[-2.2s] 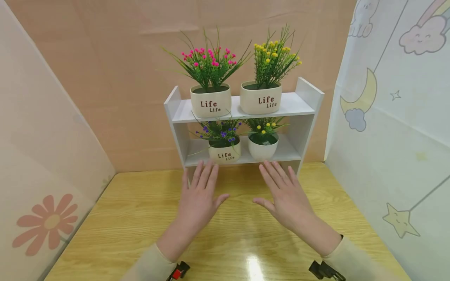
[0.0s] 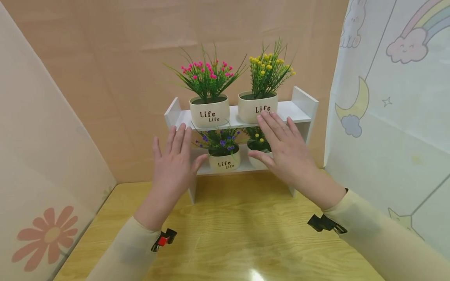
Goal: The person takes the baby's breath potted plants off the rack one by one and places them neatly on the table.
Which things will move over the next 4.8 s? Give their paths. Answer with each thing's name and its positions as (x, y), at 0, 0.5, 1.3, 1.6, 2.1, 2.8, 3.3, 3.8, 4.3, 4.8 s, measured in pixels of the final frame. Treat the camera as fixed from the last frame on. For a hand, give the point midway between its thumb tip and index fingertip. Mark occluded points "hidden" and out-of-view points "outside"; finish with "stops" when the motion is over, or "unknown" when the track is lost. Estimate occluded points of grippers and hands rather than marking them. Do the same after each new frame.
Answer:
yellow baby's breath in oval cream Life pot: (259, 97) (259, 97) (259, 97) (259, 97) (258, 97) (258, 97) (261, 96) (268, 96) (280, 104) (295, 118)
right hand: (258, 135) (266, 118) (276, 100) (275, 98) (265, 97) (265, 96) (263, 96) (273, 95) (284, 103) (301, 119)

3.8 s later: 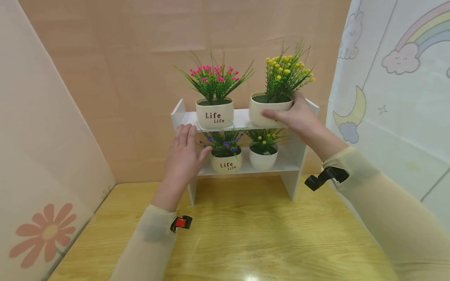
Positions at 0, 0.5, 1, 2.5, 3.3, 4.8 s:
yellow baby's breath in oval cream Life pot: (273, 100) (285, 107) (299, 121) (324, 158) (321, 174) (316, 195)
right hand: (277, 99) (288, 107) (303, 122) (330, 162) (328, 178) (322, 198)

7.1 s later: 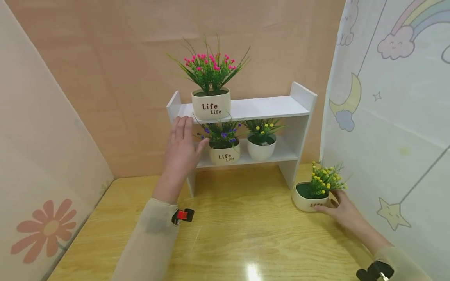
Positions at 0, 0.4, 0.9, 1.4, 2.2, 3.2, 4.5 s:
right hand: (330, 196) (338, 190) (346, 181) (347, 166) (311, 135) (254, 97) (226, 95)

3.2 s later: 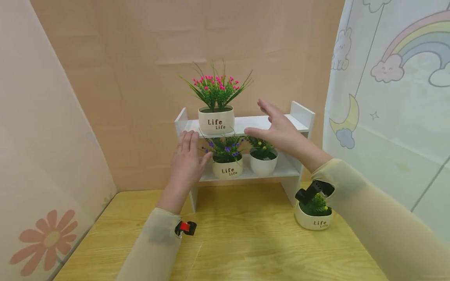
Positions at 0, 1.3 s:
right hand: (256, 112) (230, 110)

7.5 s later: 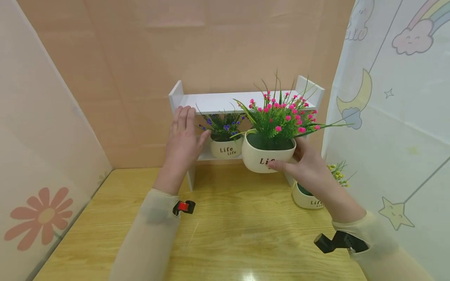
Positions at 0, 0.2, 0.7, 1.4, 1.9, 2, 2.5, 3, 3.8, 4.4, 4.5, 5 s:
pink baby's breath in oval cream Life pot: (271, 140) (270, 148) (271, 161) (268, 175) (269, 183) (270, 184) (272, 188) (274, 190) stops
right hand: (276, 148) (277, 156) (278, 170) (275, 183) (275, 189) (276, 191) (279, 195) (282, 195) (283, 194) (283, 194) (284, 194) (288, 197)

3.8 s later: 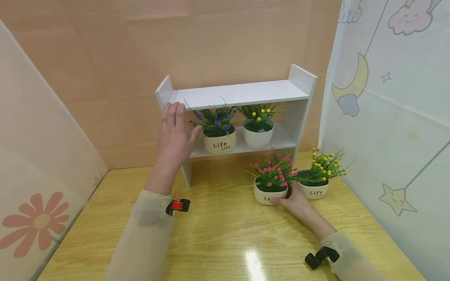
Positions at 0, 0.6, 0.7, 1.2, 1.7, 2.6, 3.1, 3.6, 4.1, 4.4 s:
right hand: (280, 187) (279, 188) (281, 188) (285, 190) (290, 188) (294, 173) (292, 166) (291, 151) (296, 133) (299, 123)

